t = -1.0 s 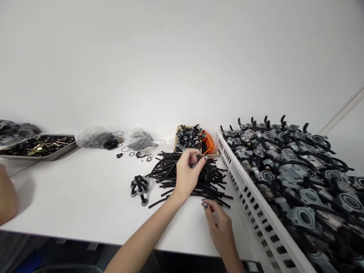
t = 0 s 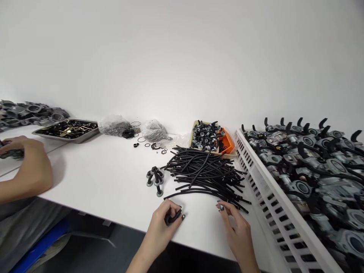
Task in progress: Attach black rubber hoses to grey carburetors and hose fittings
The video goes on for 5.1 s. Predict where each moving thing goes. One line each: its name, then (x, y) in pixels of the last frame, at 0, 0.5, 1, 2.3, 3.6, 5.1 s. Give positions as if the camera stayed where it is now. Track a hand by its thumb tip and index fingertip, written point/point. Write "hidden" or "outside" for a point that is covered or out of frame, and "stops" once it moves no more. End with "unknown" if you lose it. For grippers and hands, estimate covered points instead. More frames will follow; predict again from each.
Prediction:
black elbow hose fitting with metal cap: (173, 217) (164, 217) (159, 216) (179, 210) (198, 200) (208, 203)
left hand: (179, 214)/(179, 213) (167, 215)/(170, 211) (158, 219)/(164, 212) (174, 209)/(180, 202) (195, 201)/(196, 200) (118, 158)/(113, 163)
right hand: (221, 208)/(217, 204) (222, 208)/(217, 205) (221, 209)/(217, 204) (186, 212)/(180, 202) (198, 204)/(197, 198) (208, 203)/(205, 196)

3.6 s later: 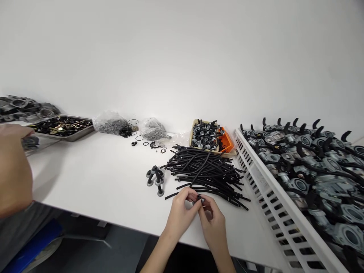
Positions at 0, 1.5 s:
black elbow hose fitting with metal cap: (200, 199) (210, 201)
left hand: (198, 200)/(199, 198) (116, 157)/(110, 162)
right hand: (200, 203)/(199, 196) (210, 202)/(207, 195)

